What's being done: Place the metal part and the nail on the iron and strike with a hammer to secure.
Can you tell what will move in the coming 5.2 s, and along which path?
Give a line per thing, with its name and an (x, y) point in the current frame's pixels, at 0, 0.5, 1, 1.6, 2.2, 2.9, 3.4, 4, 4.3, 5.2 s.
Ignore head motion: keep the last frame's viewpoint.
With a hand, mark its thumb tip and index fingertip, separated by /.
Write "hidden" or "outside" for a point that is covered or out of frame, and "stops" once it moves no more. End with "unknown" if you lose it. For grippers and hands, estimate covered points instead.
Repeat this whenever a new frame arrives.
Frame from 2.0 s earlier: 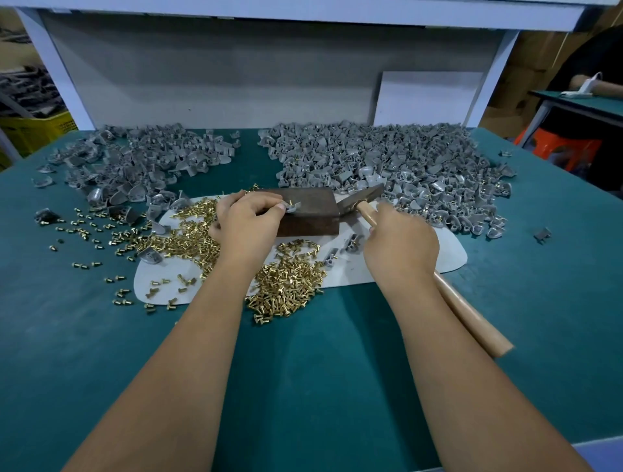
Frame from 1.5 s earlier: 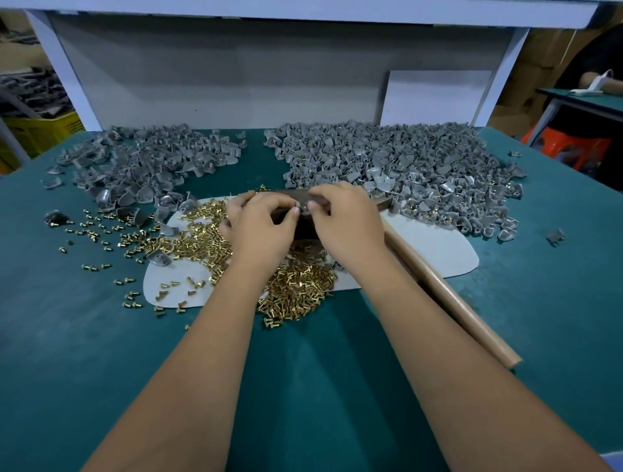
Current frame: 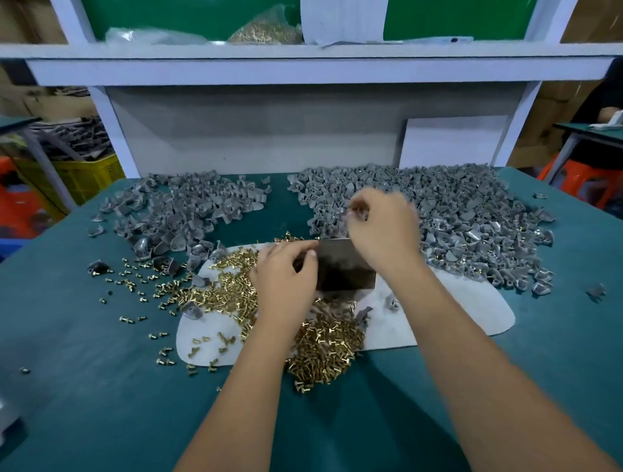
small grey metal part: hidden hidden hidden hidden hidden hidden hidden (208, 212) (314, 219) (322, 246)
bunch of grey metal parts: (175, 219) (175, 219) (175, 219) (176, 219) (201, 248) (194, 262) (200, 268) stops
left hand: (308, 248)/(317, 239) (285, 257)/(303, 245) (221, 219)/(217, 208) (133, 214)/(113, 211) (186, 210)/(190, 200) (191, 220)/(210, 219) (227, 244)/(231, 242) (202, 209)/(209, 212) (310, 223)/(317, 227) (309, 250)/(322, 237)
right hand: (351, 209)/(347, 200) (308, 263)/(307, 244) (278, 283)/(267, 267) (205, 195)/(224, 186) (194, 209)/(193, 201) (229, 229)/(219, 213) (294, 277)/(281, 275) (312, 274)/(297, 267) (332, 253)/(326, 238) (313, 312)/(314, 295)

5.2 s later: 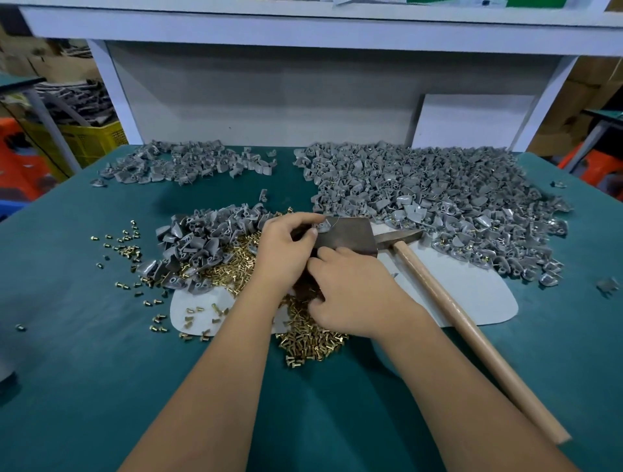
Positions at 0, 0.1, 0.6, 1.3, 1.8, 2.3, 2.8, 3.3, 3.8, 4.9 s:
small grey metal part: (324, 226) (325, 227) (320, 234) (290, 208) (309, 213) (269, 200) (327, 231) (329, 231) (324, 231) (324, 230)
left hand: (311, 230)/(325, 217) (313, 230)/(324, 219) (311, 231)/(321, 217) (282, 208)/(279, 190) (303, 214)/(300, 192) (260, 202)/(261, 189) (318, 226)/(326, 216) (319, 228)/(323, 223) stops
right hand: (311, 292)/(314, 275) (310, 288)/(310, 277) (312, 261)/(304, 258) (321, 201)/(317, 210) (326, 186)/(323, 197) (414, 185)/(407, 196) (368, 191)/(369, 199) (334, 216)/(331, 218) (327, 224)/(329, 189) (328, 225)/(327, 228)

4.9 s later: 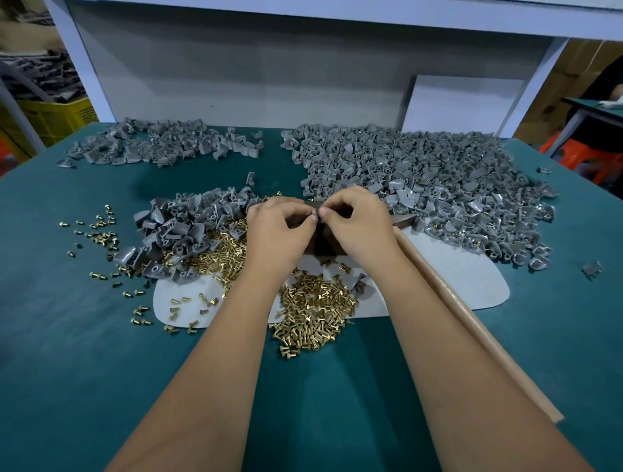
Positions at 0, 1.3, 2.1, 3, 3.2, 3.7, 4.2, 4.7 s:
wooden-handled hammer: (456, 303) (456, 303) (448, 297) (446, 294) (450, 293) (441, 242) (417, 268) (417, 265)
right hand: (321, 209)/(320, 213) (322, 207)/(320, 212) (419, 250)/(434, 272) (402, 261)/(423, 262) (422, 263)/(431, 249) (387, 210)/(375, 166) (368, 242)/(357, 183) (381, 252)/(365, 193)

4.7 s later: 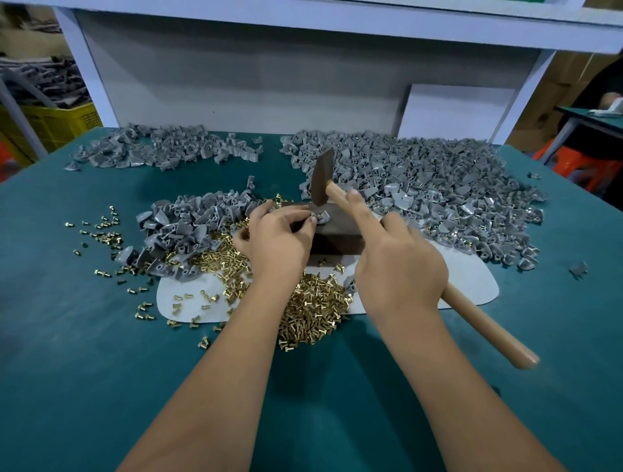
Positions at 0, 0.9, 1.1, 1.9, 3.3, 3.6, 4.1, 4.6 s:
wooden-handled hammer: (409, 261) (409, 260) (410, 263) (406, 255) (444, 278) (441, 292) (445, 296) (445, 296)
left hand: (309, 212)/(308, 210) (309, 212)/(308, 210) (308, 214)/(309, 212) (311, 211)/(308, 208) (312, 213)/(318, 213) (318, 217)/(321, 219) (317, 215)/(321, 216) (316, 213)/(321, 214)
right hand: (376, 250)/(360, 193) (381, 252)/(363, 198) (378, 252)/(361, 200) (378, 252)/(360, 197) (413, 246)/(410, 222) (408, 247)/(417, 246) (321, 204)/(323, 212) (327, 205)/(330, 206)

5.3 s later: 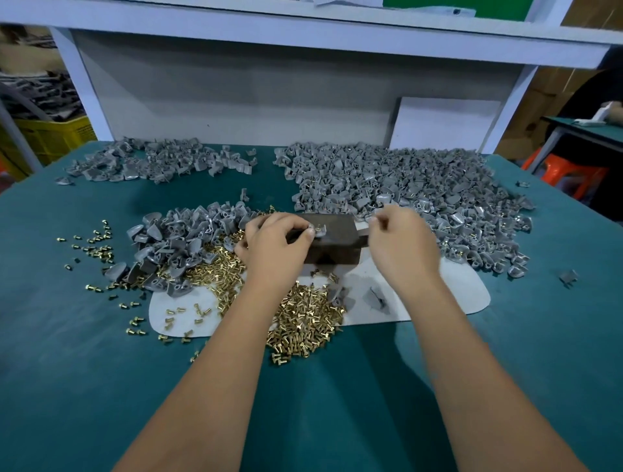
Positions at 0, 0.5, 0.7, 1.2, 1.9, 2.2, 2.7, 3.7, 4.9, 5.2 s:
wooden-handled hammer: (363, 236) (447, 290) (439, 256) (424, 247) (414, 259) (413, 276) (403, 261) (405, 279) (440, 300) (438, 302)
right hand: (374, 217)/(369, 234) (406, 257)/(416, 246) (397, 218)/(390, 183) (371, 220)/(345, 162) (376, 240)/(351, 180) (370, 265)/(340, 217) (372, 242)/(348, 187) (363, 247)/(337, 193) (403, 259)/(403, 254) (391, 258)/(407, 252)

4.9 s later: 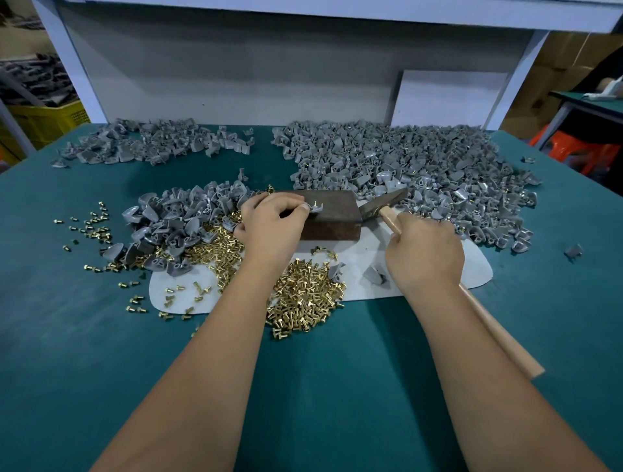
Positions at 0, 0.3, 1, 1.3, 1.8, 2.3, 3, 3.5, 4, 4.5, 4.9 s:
wooden-handled hammer: (441, 274) (439, 277) (425, 216) (432, 209) (431, 204) (420, 227) (437, 246) (444, 274) stops
left hand: (304, 201)/(312, 207) (305, 202)/(313, 206) (312, 203)/(313, 205) (311, 203)/(312, 206) (310, 203)/(311, 206) (309, 203)/(308, 203) (309, 202)/(312, 203) (306, 201)/(313, 205) (313, 198)/(317, 196) (225, 196)/(225, 156) (235, 222)/(245, 208)
right hand: (404, 235)/(404, 230) (392, 234)/(408, 229) (371, 183)/(362, 143) (373, 182)/(357, 146) (372, 173)/(353, 124) (371, 211)/(349, 161) (401, 206)/(396, 165) (401, 225)/(401, 214) (321, 208)/(314, 199) (342, 170)/(346, 148) (287, 251)/(288, 249)

